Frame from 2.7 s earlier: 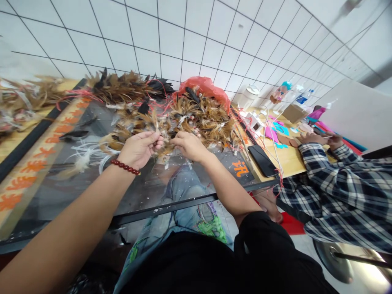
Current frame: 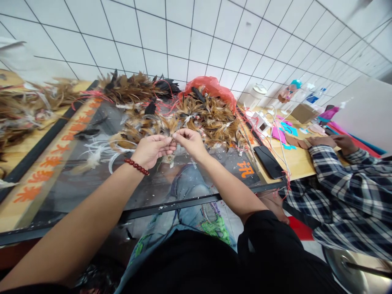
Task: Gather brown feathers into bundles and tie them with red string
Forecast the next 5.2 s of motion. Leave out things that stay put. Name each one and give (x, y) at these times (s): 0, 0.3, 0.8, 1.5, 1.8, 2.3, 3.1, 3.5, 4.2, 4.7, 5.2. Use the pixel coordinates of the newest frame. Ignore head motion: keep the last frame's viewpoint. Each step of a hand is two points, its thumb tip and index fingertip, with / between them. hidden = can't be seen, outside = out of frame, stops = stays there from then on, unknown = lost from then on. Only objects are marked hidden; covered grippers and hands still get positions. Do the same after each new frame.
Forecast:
bunch of brown feathers: (168, 129) (168, 128) (167, 129) (171, 130) (166, 128) (166, 128) (162, 127) (169, 130) (151, 121) (143, 120) (152, 122)
left hand: (174, 140)/(172, 142) (175, 140)/(172, 141) (178, 144)/(174, 145) (179, 147)/(181, 149) (171, 140)/(174, 139) (169, 139)/(171, 137) (166, 136)/(169, 136) (174, 143)/(176, 143) (162, 129)/(161, 130) (155, 127)/(154, 128) (162, 131)/(162, 132)
right hand: (172, 134)/(175, 137) (174, 133)/(176, 136) (173, 134)/(175, 138) (172, 138)/(179, 144) (169, 146)/(174, 125) (172, 143)/(174, 124) (181, 132)/(185, 135) (178, 133)/(182, 134) (183, 134)/(183, 134) (188, 138)/(183, 133) (180, 134)/(178, 136)

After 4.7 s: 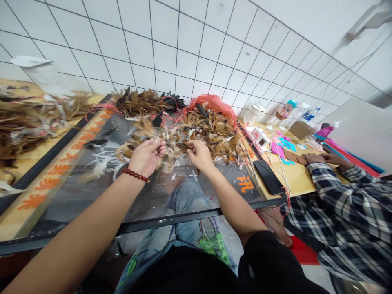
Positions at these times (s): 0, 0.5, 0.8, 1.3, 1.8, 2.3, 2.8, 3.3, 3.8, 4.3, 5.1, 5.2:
bunch of brown feathers: (151, 133) (158, 135) (162, 136) (173, 141) (173, 140) (168, 137) (167, 139) (172, 144) (169, 141) (174, 144) (179, 149) (176, 146)
left hand: (161, 140)/(160, 141) (167, 144)/(166, 145) (171, 144)/(170, 146) (180, 151)/(176, 153) (180, 150)/(175, 151) (175, 146)/(172, 147) (173, 148)/(172, 148) (181, 155)/(178, 156) (173, 150)/(171, 150) (181, 157)/(179, 159) (182, 163)/(185, 163) (180, 158)/(182, 158)
right hand: (190, 150)/(186, 145) (183, 146)/(181, 148) (185, 148)/(183, 150) (182, 149)/(183, 151) (181, 150)/(182, 152) (175, 149)/(176, 138) (180, 147)/(183, 151) (178, 151)/(181, 156) (174, 160)/(168, 157) (181, 151)/(177, 153) (177, 155)/(177, 154) (176, 154)/(177, 146)

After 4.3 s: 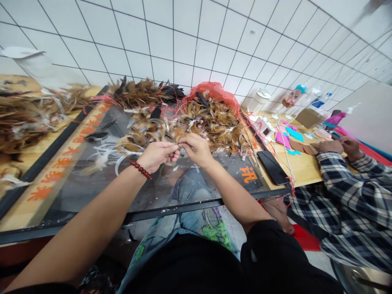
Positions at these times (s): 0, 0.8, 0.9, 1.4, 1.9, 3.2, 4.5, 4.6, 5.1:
bunch of brown feathers: (173, 136) (179, 141) (176, 138) (171, 134) (181, 137) (140, 122) (123, 112) (124, 112) (159, 123)
left hand: (181, 148)/(179, 151) (183, 155)/(186, 155) (181, 150)/(183, 149) (179, 144)/(178, 145) (184, 153)/(184, 154) (152, 128)/(153, 131) (136, 119)/(138, 123) (136, 119)/(137, 124) (166, 133)/(166, 136)
right hand: (180, 143)/(177, 144) (177, 146)/(177, 146) (175, 145)/(176, 138) (174, 145)/(179, 125) (179, 146)/(184, 149) (174, 139)/(174, 142) (160, 145)/(162, 145) (158, 144)/(159, 145) (189, 131)/(191, 133)

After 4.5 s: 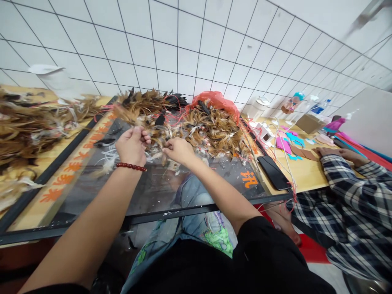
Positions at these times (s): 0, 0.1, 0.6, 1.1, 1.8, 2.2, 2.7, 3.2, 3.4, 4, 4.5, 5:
bunch of brown feathers: (132, 120) (132, 120) (163, 130) (177, 138) (164, 133) (170, 135) (168, 133) (165, 133) (170, 135) (174, 137) (168, 132) (158, 130)
left hand: (143, 126)/(145, 130) (143, 126)/(144, 130) (170, 139)/(170, 142) (178, 148)/(179, 149) (169, 141)/(170, 142) (175, 146)/(176, 146) (176, 144)/(175, 145) (172, 143)/(172, 144) (177, 145)/(175, 147) (181, 148)/(177, 152) (175, 142)/(173, 145) (165, 141)/(167, 141)
right hand: (164, 150)/(166, 150) (162, 149)/(163, 150) (191, 137)/(194, 138) (177, 146)/(180, 146) (187, 152)/(184, 152) (183, 143)/(183, 145) (190, 150)/(185, 147) (188, 142)/(188, 144) (182, 150)/(182, 152) (201, 133)/(199, 133) (183, 150)/(182, 147) (188, 145)/(187, 138)

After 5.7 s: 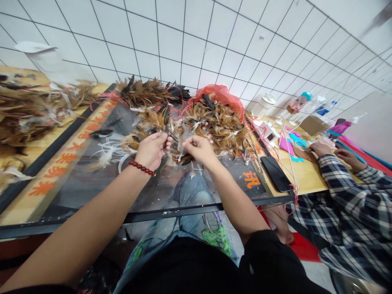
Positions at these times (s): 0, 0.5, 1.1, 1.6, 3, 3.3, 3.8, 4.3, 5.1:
bunch of brown feathers: (160, 123) (172, 130) (179, 132) (178, 132) (163, 126) (173, 131) (177, 132) (164, 126) (180, 137)
left hand: (168, 135)/(170, 136) (177, 142)/(177, 143) (186, 145)/(182, 147) (187, 145)/(182, 148) (171, 138)/(173, 139) (180, 145)/(182, 146) (182, 147)/(181, 152) (175, 138)/(175, 141) (188, 152)/(183, 156)
right hand: (181, 146)/(182, 149) (185, 138)/(187, 141) (186, 135)/(189, 140) (184, 137)/(185, 140) (202, 146)/(197, 147) (191, 145)/(188, 145) (196, 142)/(194, 144) (195, 170)/(193, 171) (195, 143)/(193, 144)

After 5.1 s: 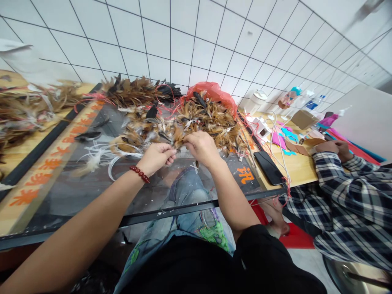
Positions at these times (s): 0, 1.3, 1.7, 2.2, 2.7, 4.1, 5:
bunch of brown feathers: (172, 136) (167, 133) (171, 134) (161, 128) (156, 127) (174, 139) (144, 120)
left hand: (181, 152)/(175, 155) (173, 146)/(175, 146) (173, 148)/(175, 148) (167, 141)/(169, 140) (163, 139)/(165, 139) (183, 156)/(179, 159) (155, 130)/(156, 133)
right hand: (188, 142)/(186, 143) (176, 140)/(179, 139) (181, 142)/(176, 142) (205, 148)/(202, 147) (200, 139)/(198, 140) (172, 146)/(181, 148) (196, 128)/(196, 131)

